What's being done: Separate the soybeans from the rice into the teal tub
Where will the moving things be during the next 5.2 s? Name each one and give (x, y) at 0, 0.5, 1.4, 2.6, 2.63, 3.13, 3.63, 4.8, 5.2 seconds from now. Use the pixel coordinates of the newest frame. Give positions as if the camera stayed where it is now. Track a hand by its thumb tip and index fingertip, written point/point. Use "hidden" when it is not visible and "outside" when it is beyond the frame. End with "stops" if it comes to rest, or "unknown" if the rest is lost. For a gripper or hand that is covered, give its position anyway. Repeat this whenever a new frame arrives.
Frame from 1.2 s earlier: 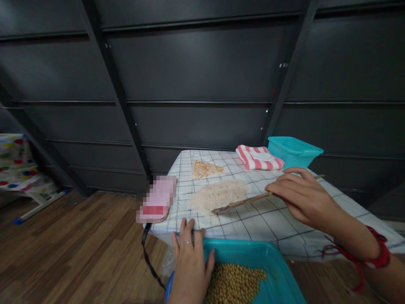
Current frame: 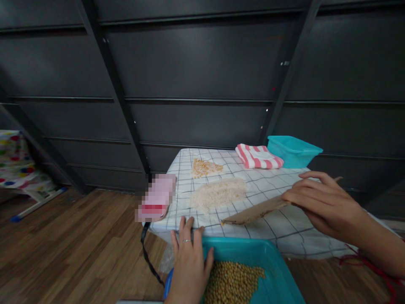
brown cardboard strip: (277, 204) (283, 209) (299, 213) (306, 203) (306, 203) (300, 209) (306, 214) (303, 229) (268, 204)
right hand: (300, 197)/(282, 201) (311, 207)/(289, 211) (332, 212)/(308, 213) (326, 202)/(304, 200) (327, 203)/(305, 201) (327, 211)/(300, 209) (339, 220)/(309, 220) (334, 232)/(303, 230) (288, 207)/(269, 208)

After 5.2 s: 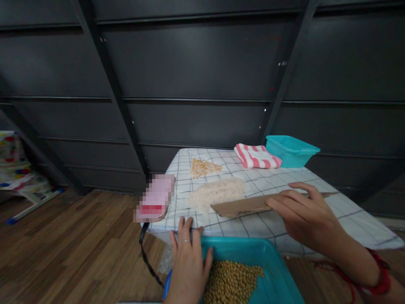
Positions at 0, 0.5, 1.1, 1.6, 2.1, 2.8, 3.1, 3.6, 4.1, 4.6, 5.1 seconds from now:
brown cardboard strip: (267, 203) (251, 203) (258, 163) (280, 169) (293, 172) (293, 168) (292, 174) (278, 175) (285, 176) (276, 181) (273, 178)
pile of white rice: (216, 193) (216, 193) (216, 193) (230, 196) (236, 198) (240, 197) (237, 198) (235, 198) (235, 199) stops
left hand: (202, 244)/(203, 232) (200, 245)/(201, 233) (206, 248)/(207, 233) (221, 250)/(220, 235) (229, 252)/(226, 237) (235, 256)/(234, 239) (236, 256)/(234, 240) (233, 257)/(232, 241) (230, 259)/(228, 241) (229, 259)/(226, 241) (227, 258)/(225, 241)
right hand: (288, 207)/(268, 208) (267, 205)/(250, 206) (272, 156)/(257, 153) (294, 161)/(278, 155) (308, 164)/(293, 158) (305, 168)/(288, 162) (301, 173)/(282, 170) (290, 173)/(270, 170) (296, 172)/(280, 169) (290, 175)/(274, 175) (284, 175)/(266, 174)

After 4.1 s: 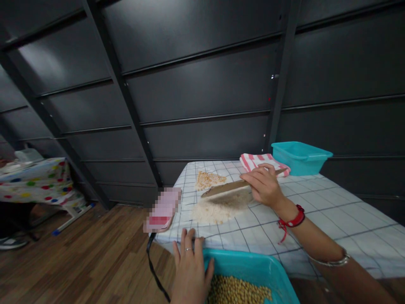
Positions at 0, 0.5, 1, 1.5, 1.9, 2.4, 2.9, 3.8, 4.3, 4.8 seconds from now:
brown cardboard strip: (240, 185) (236, 189) (234, 187) (239, 185) (240, 189) (237, 188) (239, 185) (241, 189) (245, 188) (222, 207)
pile of white rice: (220, 208) (219, 209) (219, 208) (218, 209) (217, 209) (219, 209) (219, 209) (218, 209) (216, 209) (203, 208)
left hand: (203, 257)/(204, 243) (202, 257)/(203, 243) (202, 257)/(203, 243) (200, 258)/(201, 243) (200, 258)/(201, 243) (202, 257)/(203, 243) (202, 257)/(202, 243) (201, 258)/(202, 243) (200, 258)/(201, 243) (192, 261)/(193, 245)
right hand: (251, 181)/(235, 180) (247, 184)/(233, 185) (243, 184)/(228, 184) (251, 179)/(238, 178) (251, 182)/(238, 183) (244, 183)/(231, 185) (247, 179)/(234, 179) (249, 183)/(234, 185) (256, 181)/(241, 182) (231, 204)/(218, 205)

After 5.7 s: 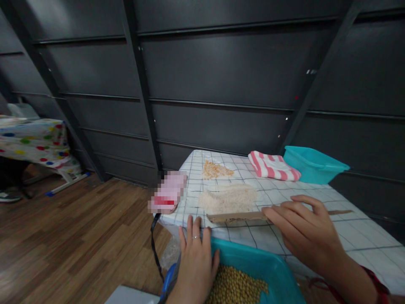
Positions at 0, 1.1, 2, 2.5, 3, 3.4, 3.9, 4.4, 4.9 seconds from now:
brown cardboard strip: (271, 217) (278, 220) (279, 226) (280, 227) (281, 227) (280, 229) (280, 227) (283, 228) (289, 231)
right hand: (281, 215)/(262, 213) (293, 220)/(270, 219) (298, 232)/(272, 228) (301, 232)/(276, 228) (301, 231)/(275, 230) (300, 232)/(275, 229) (297, 228)/(272, 225) (305, 229)/(277, 228) (303, 229)/(277, 230)

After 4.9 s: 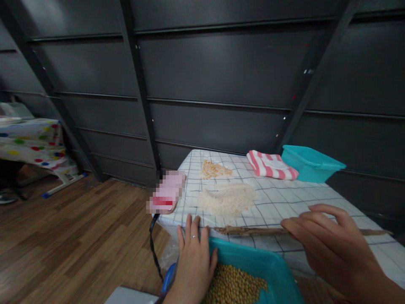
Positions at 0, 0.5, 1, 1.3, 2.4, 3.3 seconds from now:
brown cardboard strip: (291, 231) (299, 232) (308, 209) (307, 206) (322, 210) (330, 224)
right hand: (305, 230)/(279, 230) (320, 233)/(290, 231) (318, 204)/(299, 201) (321, 203)/(305, 203) (335, 206)/(318, 204) (349, 223)/(327, 219)

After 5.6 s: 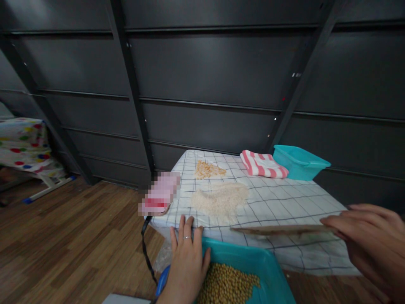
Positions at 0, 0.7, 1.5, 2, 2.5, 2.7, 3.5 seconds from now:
brown cardboard strip: (320, 230) (294, 189) (308, 198) (315, 205) (318, 208) (324, 215) (323, 218)
right hand: (342, 227)/(324, 225) (301, 184)/(288, 180) (316, 193)/(301, 190) (321, 201)/(307, 198) (328, 207)/(307, 201) (337, 212)/(314, 208) (338, 215)/(315, 214)

